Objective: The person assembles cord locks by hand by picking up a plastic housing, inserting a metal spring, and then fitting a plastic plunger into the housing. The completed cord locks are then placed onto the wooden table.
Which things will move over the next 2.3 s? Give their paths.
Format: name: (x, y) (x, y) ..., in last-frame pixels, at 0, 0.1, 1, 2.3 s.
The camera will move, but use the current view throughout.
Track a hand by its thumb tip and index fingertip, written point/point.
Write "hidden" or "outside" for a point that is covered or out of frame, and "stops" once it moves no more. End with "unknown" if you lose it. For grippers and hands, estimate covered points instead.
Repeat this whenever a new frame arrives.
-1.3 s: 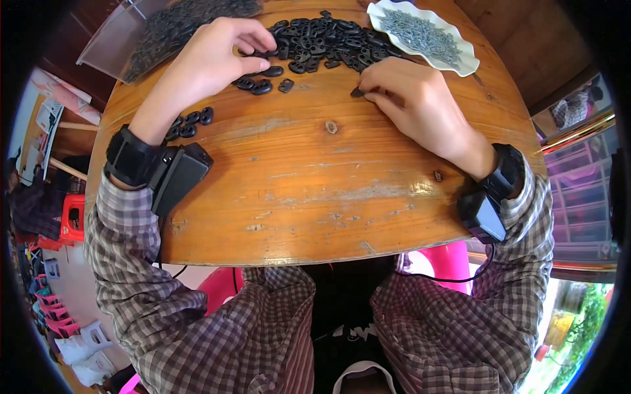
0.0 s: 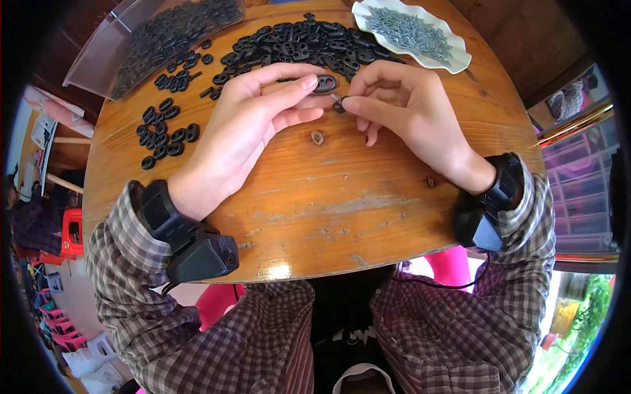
black flat plastic cord lock plunger: (340, 105) (339, 108) (344, 100) (354, 125)
left hand: (311, 77)/(322, 74) (316, 78)/(327, 73) (317, 87)/(329, 95) (341, 117)/(341, 123)
right hand: (351, 103)/(351, 101) (349, 106)/(350, 106) (357, 97)/(352, 111) (359, 141)/(349, 107)

